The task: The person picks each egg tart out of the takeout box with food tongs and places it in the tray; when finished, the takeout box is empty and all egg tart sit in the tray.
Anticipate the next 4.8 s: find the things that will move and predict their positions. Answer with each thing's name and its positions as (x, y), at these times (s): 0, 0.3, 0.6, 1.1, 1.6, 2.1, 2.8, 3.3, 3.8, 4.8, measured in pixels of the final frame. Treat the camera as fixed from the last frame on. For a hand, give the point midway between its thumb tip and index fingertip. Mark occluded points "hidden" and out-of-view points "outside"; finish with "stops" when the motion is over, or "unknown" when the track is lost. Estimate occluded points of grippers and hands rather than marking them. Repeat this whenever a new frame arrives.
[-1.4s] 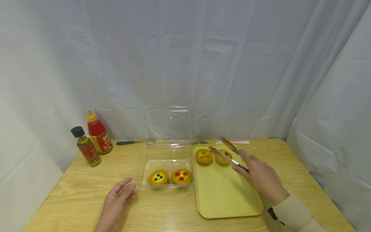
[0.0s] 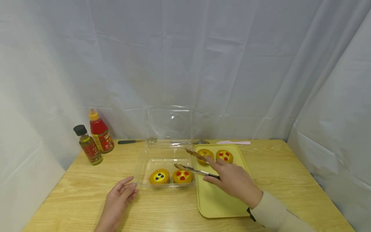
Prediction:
metal food tongs with black grips: (201, 168) (193, 172) (188, 175) (183, 176) (179, 177) (177, 175) (177, 176) (179, 172) (185, 169) (199, 168)
egg tart with blueberries: (159, 177) (159, 177) (159, 177) (159, 177) (159, 177) (159, 174) (160, 174) (161, 169) (166, 165) (182, 161)
right hand: (199, 167) (193, 169) (186, 172) (180, 172) (176, 172) (174, 171) (173, 174) (175, 169) (180, 168) (197, 166)

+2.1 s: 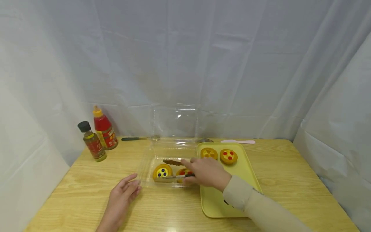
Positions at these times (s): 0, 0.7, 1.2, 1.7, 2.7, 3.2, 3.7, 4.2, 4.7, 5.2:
metal food tongs with black grips: (180, 174) (181, 175) (182, 171) (189, 168) (203, 167) (215, 167) (229, 170) (230, 179) (229, 178) (226, 170)
egg tart with blueberries: (162, 173) (164, 172) (165, 167) (170, 164) (186, 160) (198, 159) (214, 162) (215, 171) (212, 174) (212, 174)
right hand: (177, 170) (177, 172) (178, 168) (184, 166) (201, 166) (213, 166) (226, 170) (227, 178) (227, 176) (224, 169)

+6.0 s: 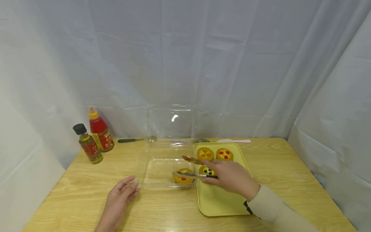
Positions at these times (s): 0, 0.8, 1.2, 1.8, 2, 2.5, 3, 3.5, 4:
metal food tongs with black grips: (198, 173) (189, 177) (187, 177) (190, 172) (191, 169) (204, 165) (222, 165) (236, 170) (237, 173)
egg tart with red fruit: (184, 176) (184, 176) (183, 175) (183, 171) (184, 167) (196, 160) (215, 160) (230, 166) (232, 169)
right hand: (196, 169) (188, 172) (185, 174) (186, 170) (187, 168) (201, 164) (220, 165) (233, 170) (235, 173)

